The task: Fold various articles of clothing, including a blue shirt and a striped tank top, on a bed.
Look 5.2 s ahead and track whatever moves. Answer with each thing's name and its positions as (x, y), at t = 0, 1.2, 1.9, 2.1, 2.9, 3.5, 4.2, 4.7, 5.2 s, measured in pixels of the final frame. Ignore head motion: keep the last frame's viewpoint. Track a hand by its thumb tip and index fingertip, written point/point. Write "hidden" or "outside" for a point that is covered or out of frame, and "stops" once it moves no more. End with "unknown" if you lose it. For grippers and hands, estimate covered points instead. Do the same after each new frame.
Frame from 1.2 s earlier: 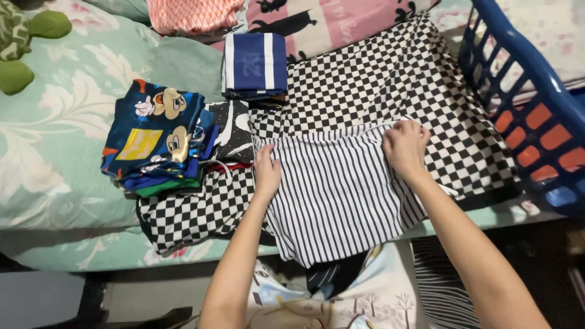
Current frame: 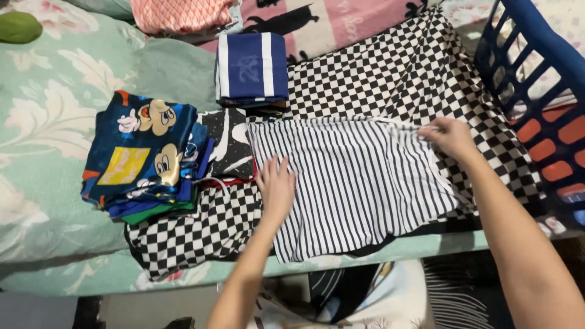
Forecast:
black and white striped tank top: (347, 187) (363, 200) (355, 194) (358, 192) (359, 186) (363, 187) (362, 187) (370, 180) (364, 180)
left hand: (291, 172)/(284, 156) (279, 252)/(270, 243) (288, 155)/(278, 141) (289, 140)/(268, 125) (268, 114)/(267, 118) (414, 167)/(411, 140) (400, 145)/(398, 120) (304, 227)/(282, 210) (271, 216)/(267, 215)
right hand: (421, 131)/(426, 130) (478, 203)/(476, 205) (407, 142)/(410, 139) (394, 132)/(394, 134) (401, 119)/(397, 107) (435, 144)/(450, 145) (466, 159)/(481, 146) (402, 231)/(400, 227) (414, 206)/(418, 208)

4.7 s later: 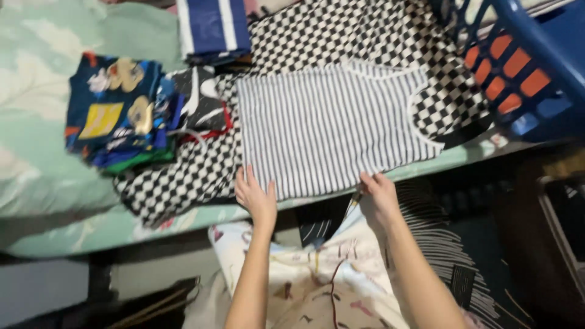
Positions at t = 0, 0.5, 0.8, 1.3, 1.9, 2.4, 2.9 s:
black and white striped tank top: (329, 130) (320, 127) (323, 129) (321, 139) (327, 139) (325, 120) (322, 116)
left hand: (272, 180)/(249, 166) (238, 170)/(235, 171) (240, 171)/(231, 166) (255, 199)/(240, 192) (255, 201)/(236, 191) (236, 143)/(239, 144) (237, 144)/(238, 151)
right hand: (363, 174)/(363, 172) (369, 147)/(373, 149) (368, 154)/(375, 155) (411, 163)/(410, 162) (429, 158)/(431, 159) (436, 118)/(432, 119) (427, 122)/(433, 120)

